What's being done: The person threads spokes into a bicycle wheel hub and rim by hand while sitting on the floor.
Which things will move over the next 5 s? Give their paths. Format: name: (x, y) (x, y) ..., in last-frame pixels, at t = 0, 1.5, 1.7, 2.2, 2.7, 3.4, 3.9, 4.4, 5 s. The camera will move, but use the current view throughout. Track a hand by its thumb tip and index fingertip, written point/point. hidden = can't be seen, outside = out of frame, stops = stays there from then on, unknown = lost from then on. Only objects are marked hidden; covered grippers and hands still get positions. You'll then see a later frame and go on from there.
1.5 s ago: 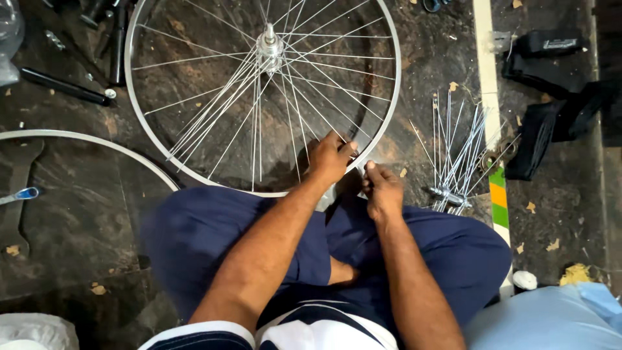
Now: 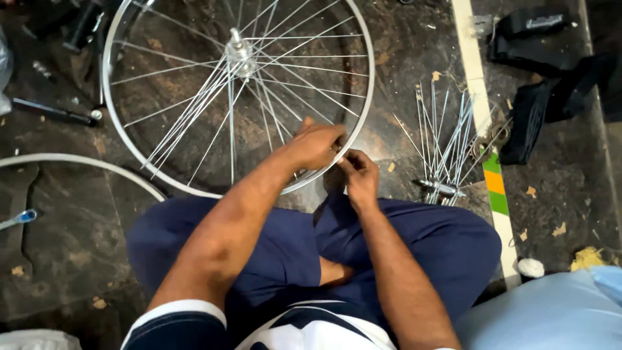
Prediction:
left hand: (341, 161)/(338, 144) (336, 148)/(342, 139) (338, 150)/(345, 137) (337, 147)/(343, 139) (336, 143)/(342, 137) (306, 127)/(277, 101) (319, 141)/(314, 145) (328, 140)/(314, 132) (325, 139)/(314, 133)
right hand: (338, 159)/(340, 154) (338, 164)/(341, 157) (339, 162)/(342, 157) (338, 163)/(343, 156) (352, 165)/(345, 153) (350, 160)/(346, 149) (343, 158)/(342, 159) (343, 159)/(348, 152) (331, 157)/(341, 153)

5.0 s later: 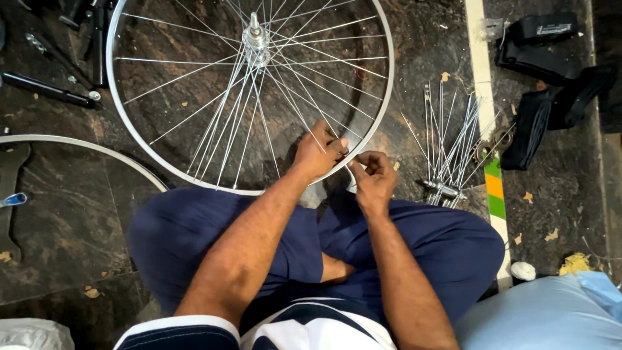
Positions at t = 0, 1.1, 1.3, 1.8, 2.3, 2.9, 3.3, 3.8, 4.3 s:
left hand: (345, 142)/(332, 134) (351, 145)/(334, 134) (352, 146)/(338, 132) (346, 137)/(324, 130) (342, 154)/(347, 141) (352, 163)/(355, 152) stops

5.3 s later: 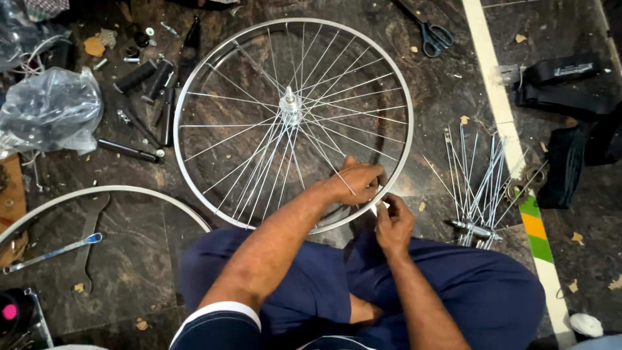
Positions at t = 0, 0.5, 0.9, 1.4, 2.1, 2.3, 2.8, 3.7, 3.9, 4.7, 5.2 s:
left hand: (372, 192)/(379, 182) (373, 192)/(382, 181) (372, 191)/(382, 180) (373, 192)/(383, 178) (372, 186)/(382, 176) (373, 188)/(382, 177) (346, 162)/(344, 141) (286, 153)/(283, 142) (282, 146)/(280, 140) (281, 144)/(280, 142) (304, 190)/(289, 159)
right hand: (379, 202)/(382, 197) (378, 200)/(380, 196) (378, 201)/(381, 196) (378, 202)/(385, 194) (377, 201)/(383, 193) (378, 200)/(383, 192) (381, 193)/(381, 192) (376, 193)/(379, 191) (375, 193)/(378, 190) (358, 197)/(375, 191) (363, 198)/(380, 192)

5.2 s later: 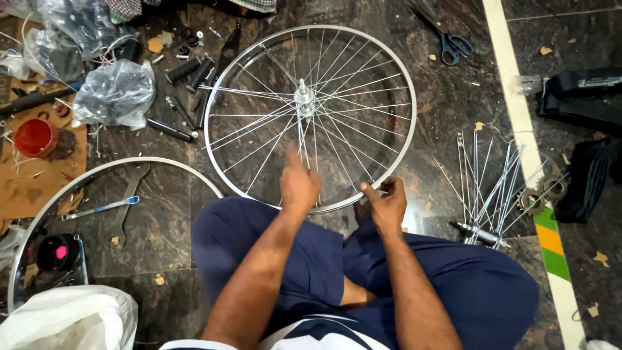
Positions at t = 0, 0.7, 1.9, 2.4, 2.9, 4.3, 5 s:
left hand: (308, 173)/(296, 143) (344, 191)/(336, 190) (371, 165)/(363, 165) (370, 165)/(362, 166) (369, 164)/(360, 167) (367, 170)/(373, 164) (366, 170)/(375, 165)
right hand: (363, 185)/(381, 182) (373, 181)/(381, 180) (386, 183)/(385, 186) (382, 184)/(393, 181) (375, 183)/(386, 183) (371, 184)/(377, 180) (370, 184)/(375, 179)

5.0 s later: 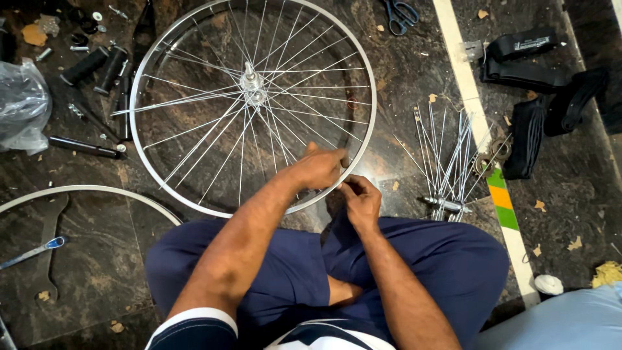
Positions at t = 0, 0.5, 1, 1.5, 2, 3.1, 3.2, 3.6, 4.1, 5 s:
silver spoked bicycle wheel: (253, 90) (252, 90) (253, 87) (253, 86) (250, 87) (262, 93) (262, 96) (310, 84) (277, 88) (261, 93)
left hand: (335, 173)/(344, 164) (337, 170)/(343, 163) (338, 166)/(345, 160) (337, 166)/(343, 161) (336, 168)/(342, 160) (322, 170)/(317, 166) (323, 174)/(314, 166) (367, 164)/(358, 160) (354, 169)/(345, 171) (342, 164)/(333, 168)
right hand: (339, 184)/(343, 177) (339, 184)/(343, 178) (339, 182)/(343, 176) (340, 181)/(344, 175) (341, 179)/(344, 174) (524, 246)/(534, 242) (501, 259)/(506, 251) (464, 249)/(467, 242) (559, 243)/(569, 236) (347, 185)/(358, 182)

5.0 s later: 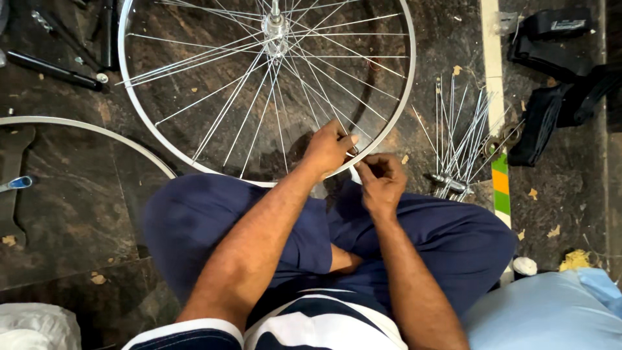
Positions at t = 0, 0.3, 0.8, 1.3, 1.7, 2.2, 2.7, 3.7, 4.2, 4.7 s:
silver spoked bicycle wheel: (276, 39) (275, 39) (278, 37) (275, 40) (278, 39) (278, 39) (276, 37) (270, 45) (268, 50) (269, 50)
left hand: (356, 139)/(344, 141) (355, 140)/(342, 141) (346, 146)/(349, 135) (361, 156)/(370, 141) (363, 154)/(368, 145) (360, 154)/(371, 141) (362, 153)/(371, 141) (358, 160)/(366, 149) (364, 160)/(364, 152) (367, 150)/(361, 149)

